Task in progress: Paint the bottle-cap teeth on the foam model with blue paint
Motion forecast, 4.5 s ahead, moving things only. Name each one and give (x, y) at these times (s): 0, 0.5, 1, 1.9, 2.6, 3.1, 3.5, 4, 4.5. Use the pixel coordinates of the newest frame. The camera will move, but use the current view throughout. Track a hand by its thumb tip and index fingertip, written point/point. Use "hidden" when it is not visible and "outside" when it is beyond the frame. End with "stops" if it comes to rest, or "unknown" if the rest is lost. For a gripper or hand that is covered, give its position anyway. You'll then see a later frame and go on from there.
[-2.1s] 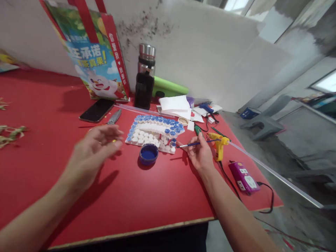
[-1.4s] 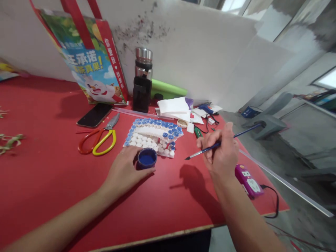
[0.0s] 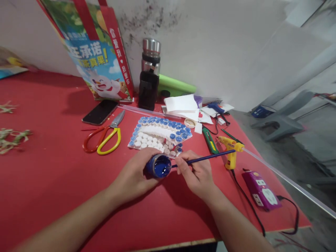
thin blue paintbrush: (201, 159) (199, 159) (207, 152) (211, 144) (209, 145) (209, 144) (208, 144) (210, 143) (212, 143)
right hand: (178, 158)/(177, 172) (176, 159)/(176, 171) (190, 151)/(188, 166) (198, 140)/(196, 153) (195, 140)/(195, 154) (197, 140)/(195, 153) (196, 140)/(195, 153) (196, 140)/(195, 152) (200, 138)/(199, 152)

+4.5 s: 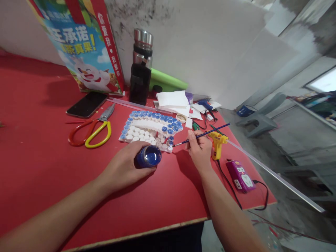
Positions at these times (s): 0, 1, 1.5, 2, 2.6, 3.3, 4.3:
right hand: (189, 131)/(188, 144) (188, 132)/(188, 145) (189, 132)/(188, 145) (190, 131)/(189, 145) (187, 132)/(187, 145) (189, 132)/(189, 144) (180, 136)/(180, 145)

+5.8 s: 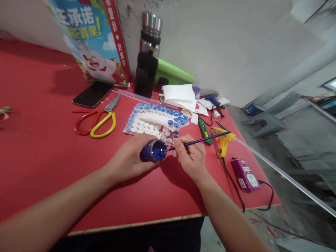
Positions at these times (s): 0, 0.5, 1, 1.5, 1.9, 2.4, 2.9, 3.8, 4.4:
thin blue paintbrush: (197, 141) (195, 141) (195, 140) (202, 140) (206, 140) (212, 135) (205, 135) stops
right hand: (174, 141)/(173, 151) (174, 140)/(174, 152) (173, 139)/(174, 153) (182, 138)/(181, 150) (188, 136)/(186, 150) (193, 130)/(190, 140) (187, 131)/(186, 141) (186, 132)/(185, 141) (184, 133)/(184, 142)

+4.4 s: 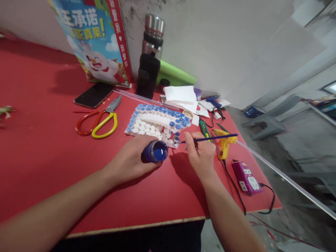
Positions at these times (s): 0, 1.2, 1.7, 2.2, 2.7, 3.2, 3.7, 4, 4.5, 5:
right hand: (186, 134)/(185, 144) (186, 134)/(187, 146) (190, 133)/(191, 144) (193, 132)/(193, 144) (187, 134)/(186, 143) (184, 135)/(185, 145) (191, 133)/(190, 143) (188, 134)/(188, 145) stops

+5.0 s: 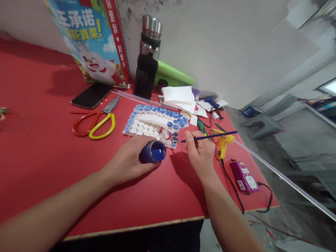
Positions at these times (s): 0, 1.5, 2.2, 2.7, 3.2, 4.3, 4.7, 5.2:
thin blue paintbrush: (205, 137) (205, 132) (204, 130) (202, 131) (201, 131) (203, 131) (207, 131) (200, 130)
right hand: (187, 133)/(186, 143) (193, 130)/(195, 135) (189, 132)/(189, 136) (186, 133)/(186, 138) (186, 134)/(186, 138) (186, 133)/(186, 137) (192, 132)/(191, 136) (189, 132)/(188, 136)

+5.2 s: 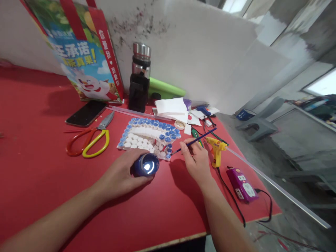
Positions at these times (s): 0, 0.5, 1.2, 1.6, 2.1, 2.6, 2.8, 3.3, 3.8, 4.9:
thin blue paintbrush: (193, 141) (201, 141) (193, 144) (192, 145) (190, 155) (187, 155) (187, 154) (187, 154) (185, 154) (203, 142)
left hand: (151, 173)/(152, 155) (151, 174)/(152, 156) (153, 176)/(155, 157) (152, 178)/(154, 158) (155, 179)/(157, 159) (153, 180)/(157, 159) (153, 180)/(157, 158) (153, 180)/(158, 158) (154, 179)/(158, 158) (152, 177)/(153, 157)
right hand: (182, 144)/(182, 149) (188, 141)/(188, 147) (193, 136)/(193, 149) (187, 138)/(189, 148) (168, 155)/(170, 162) (164, 158)/(165, 163) (164, 158)/(165, 163) (163, 158)/(165, 163) (164, 157)/(164, 162) (190, 138)/(191, 147)

